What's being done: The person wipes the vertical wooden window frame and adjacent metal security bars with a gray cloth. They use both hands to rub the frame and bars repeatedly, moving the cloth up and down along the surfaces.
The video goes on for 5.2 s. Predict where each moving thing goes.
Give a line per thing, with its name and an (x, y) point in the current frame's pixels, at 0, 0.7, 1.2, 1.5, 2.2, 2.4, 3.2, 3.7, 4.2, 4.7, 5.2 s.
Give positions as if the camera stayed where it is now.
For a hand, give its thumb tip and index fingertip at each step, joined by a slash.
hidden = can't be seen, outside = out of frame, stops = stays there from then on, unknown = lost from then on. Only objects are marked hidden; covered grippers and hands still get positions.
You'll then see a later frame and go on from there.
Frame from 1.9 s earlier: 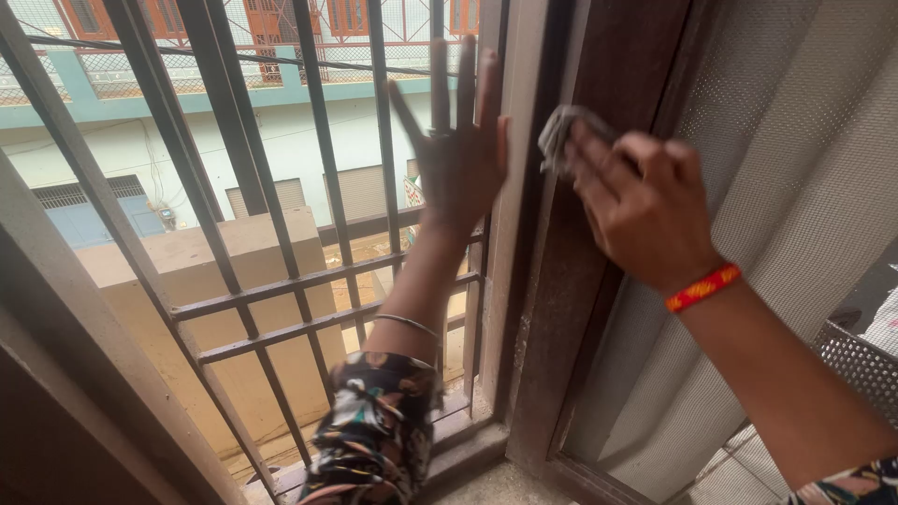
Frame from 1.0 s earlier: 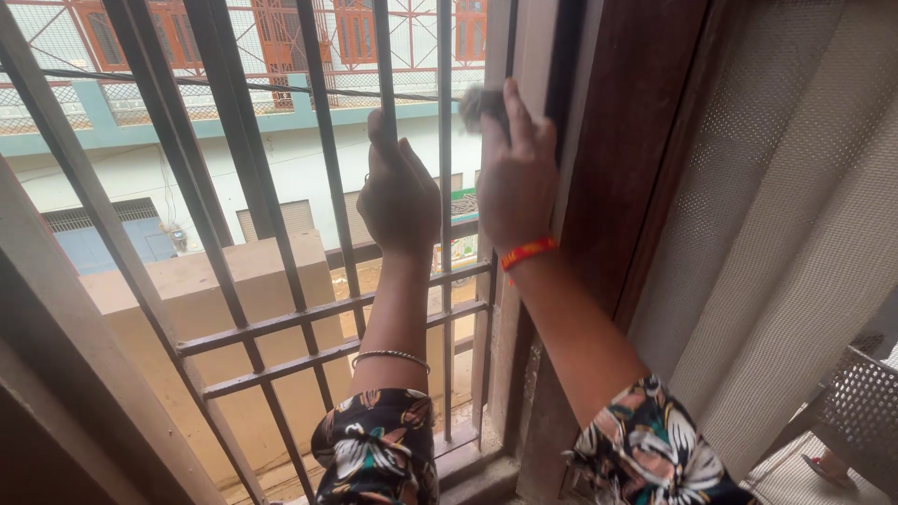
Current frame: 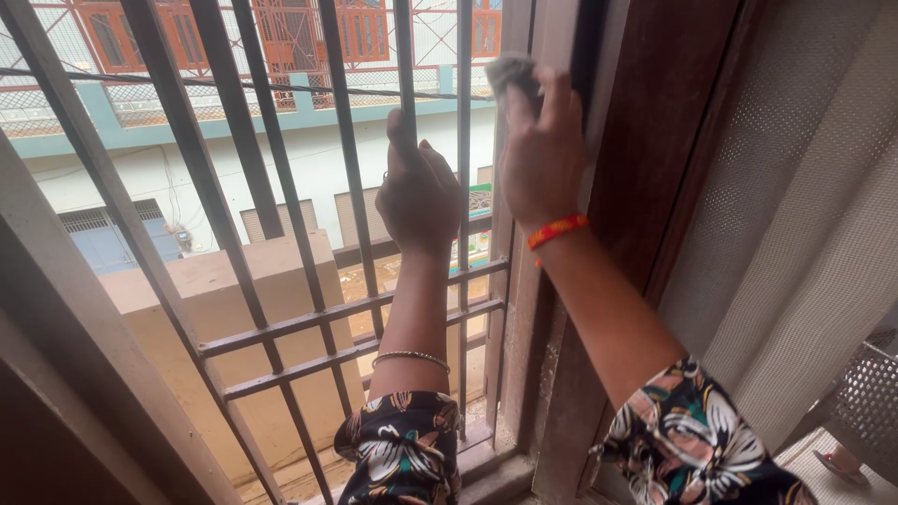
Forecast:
gray cloth: (512, 80) (518, 115) (504, 131) (511, 95) (511, 118) (514, 78) (517, 61) (501, 194) (514, 68) (516, 139) (452, 91)
right hand: (519, 107)/(517, 80) (508, 150)/(508, 117) (514, 164)/(501, 129) (514, 132)/(506, 91) (511, 141)/(507, 109) (517, 109)/(506, 72) (512, 86)/(508, 65) (497, 208)/(500, 190) (506, 96)/(503, 65) (508, 160)/(505, 137) (451, 114)/(439, 82)

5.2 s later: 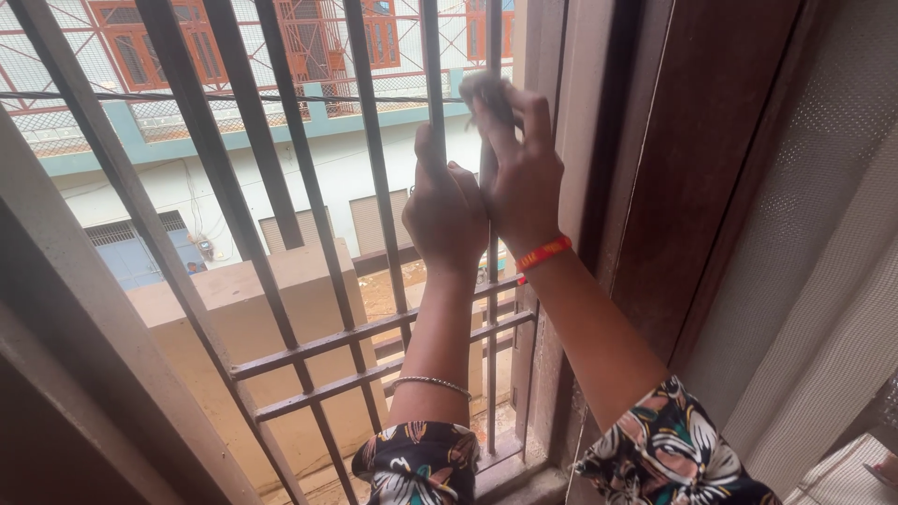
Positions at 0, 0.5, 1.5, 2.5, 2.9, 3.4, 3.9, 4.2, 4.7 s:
gray cloth: (485, 95) (486, 57) (481, 64) (481, 139) (496, 147) (495, 139) (493, 129) (499, 146) (455, 51)
left hand: (448, 164)/(425, 122) (451, 156)/(426, 122) (445, 150)/(425, 118) (450, 154)/(423, 122) (440, 151)/(423, 118) (463, 156)/(428, 109) (504, 172)/(495, 142) (495, 149)/(473, 147) (478, 83)/(477, 96)
right hand: (484, 120)/(472, 87) (486, 85)/(479, 46) (480, 94)/(475, 64) (483, 165)/(486, 153) (491, 164)/(500, 157) (486, 205)/(476, 184) (520, 154)/(506, 102) (595, 124)/(587, 83) (643, 109)/(703, 8)

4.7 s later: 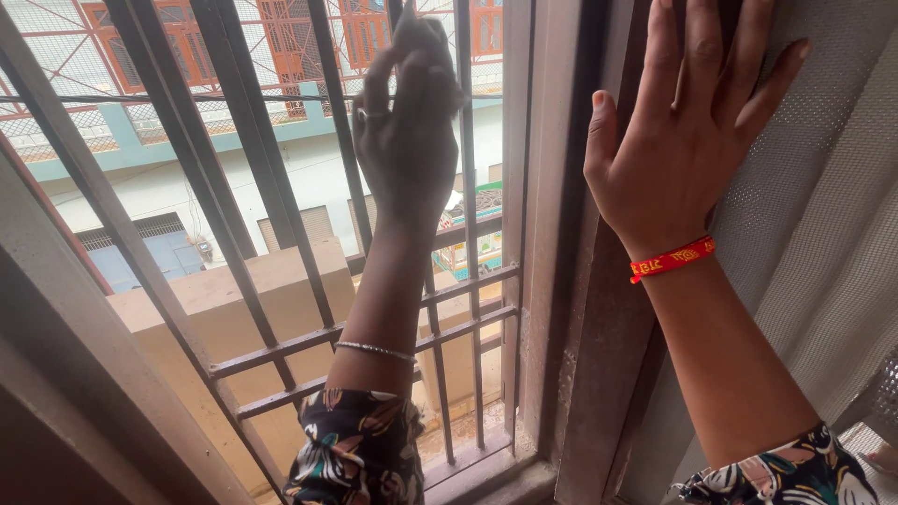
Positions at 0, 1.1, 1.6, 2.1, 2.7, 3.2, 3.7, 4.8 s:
gray cloth: (421, 48) (412, 179) (417, 125) (531, 199) (580, 160) (594, 37) (606, 18) (582, 111)
left hand: (447, 80)/(445, 93) (418, 205)/(432, 181) (422, 151)/(423, 161) (527, 216)/(527, 204) (563, 186)/(577, 170) (580, 81)/(584, 42) (574, 54)/(588, 0) (573, 167)/(589, 118)
right hand: (612, 103)/outside (636, 107)/(655, 14) (630, 104)/(651, 16) (620, 96)/(656, 14) (655, 83)/(673, 20) (649, 86)/(669, 24) (649, 88)/(666, 23) (659, 104)/(662, 31)

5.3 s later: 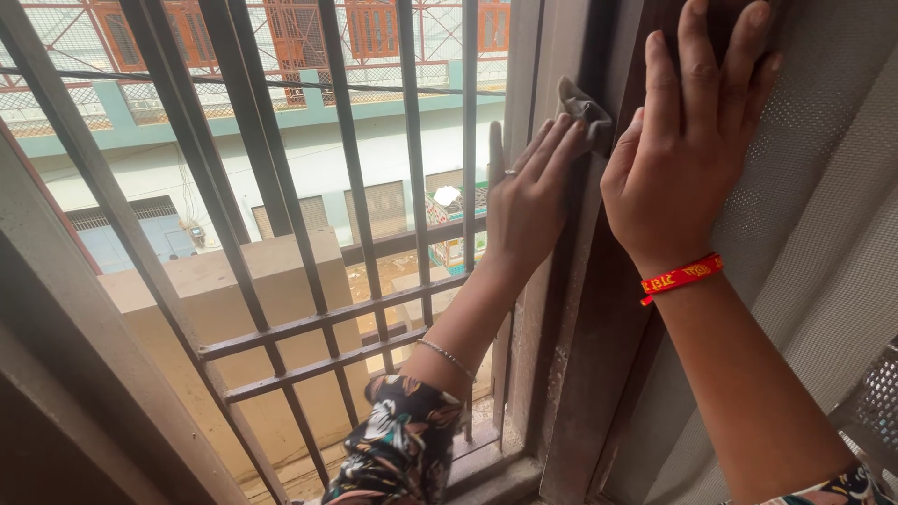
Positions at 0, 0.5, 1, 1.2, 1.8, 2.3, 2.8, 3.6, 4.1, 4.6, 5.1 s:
gray cloth: (585, 118) (606, 116) (649, 118) (662, 119) (653, 85) (661, 73) (683, 55) (678, 68) (693, 53) (674, 60) (692, 59)
left hand: (551, 174)/(574, 135) (573, 179)/(582, 130) (604, 161)/(627, 117) (605, 141)/(629, 103) (574, 167)/(612, 103) (603, 48)/(621, 20) (676, 72)/(635, 29) (714, 123)/(598, 33) (635, 109)/(640, 87) (628, 117)/(648, 76) (742, 99)/(632, 29)
right hand: (649, 104)/(654, 38) (666, 146)/(663, 99) (650, 166)/(640, 130) (648, 161)/(649, 126) (656, 119)/(647, 99) (734, 82)/(709, 64) (740, 80)/(733, 50) (744, 56)/(749, 45) (768, 10)/(776, 13) (692, 122)/(685, 89) (769, 79)/(748, 45)

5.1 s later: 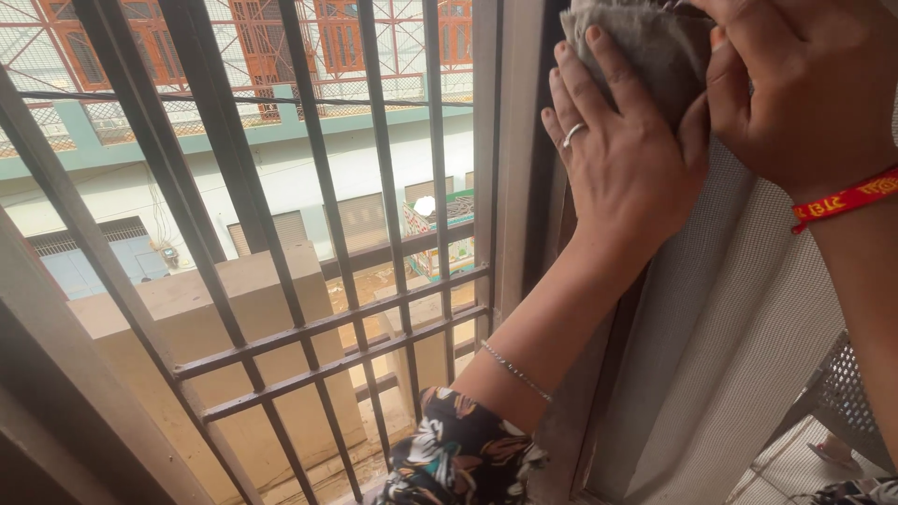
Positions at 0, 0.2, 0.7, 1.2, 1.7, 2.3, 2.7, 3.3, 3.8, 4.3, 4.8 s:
gray cloth: (648, 59) (659, 31) (656, 21) (630, 46) (634, 91) (626, 174) (613, 253) (635, 120) (617, 98) (602, 70) (621, 145)
left hand: (697, 95)/(589, 31) (708, 64)/outside (701, 40)/outside (696, 66)/(621, 3) (677, 127)/(603, 62) (662, 208)/(591, 146) (642, 281)/(581, 227) (675, 159)/(601, 92) (671, 144)/(607, 76) (662, 143)/(606, 70) (671, 185)/(596, 114)
right hand: (720, 76)/(699, 44) (758, 51)/(722, 24) (765, 48)/(730, 18) (764, 38)/(731, 10) (789, 37)/(761, 1) (797, 39)/(770, 7) (796, 30)/(761, 11) (750, 48)/(719, 5) (706, 70)/(673, 28) (624, 146)/(631, 66) (645, 129)/(654, 45)

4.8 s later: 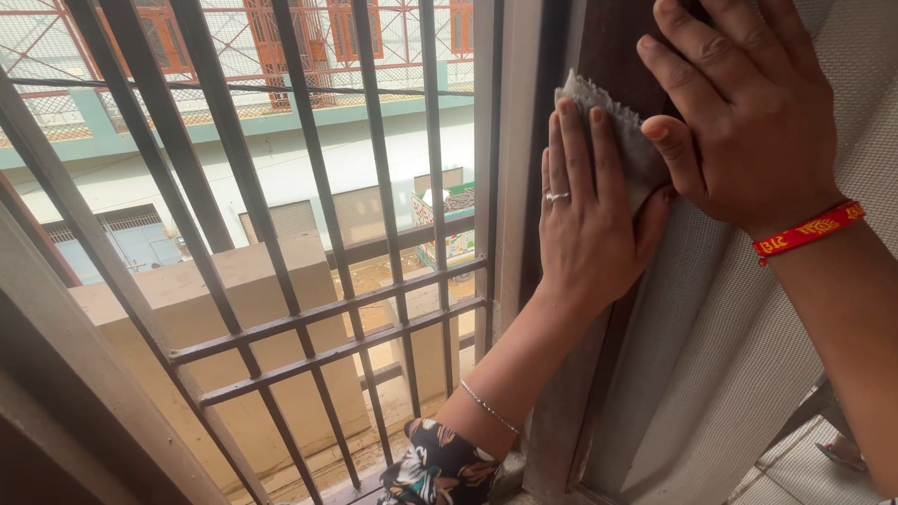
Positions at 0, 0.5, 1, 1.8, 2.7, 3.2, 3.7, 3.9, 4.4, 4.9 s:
gray cloth: (617, 140) hidden hidden (670, 28) (668, 33) (669, 27) (642, 120) (657, 74) (668, 51) (635, 176)
left hand: (667, 181)/(593, 108) (683, 60)/outside (680, 72)/outside (701, 54)/outside (682, 79)/outside (690, 70)/outside (687, 167)/(617, 74) (703, 111)/(623, 19) (691, 92)/outside (676, 240)/(671, 132)
right hand: (638, 123)/(650, 39) (641, 120)/(660, 25) (666, 112)/(677, 27) (685, 101)/(702, 11) (667, 117)/(696, 26) (670, 114)/(697, 21) (689, 98)/(705, 17) (697, 102)/(712, 24) (695, 100)/(727, 8) (697, 97)/(728, 12)

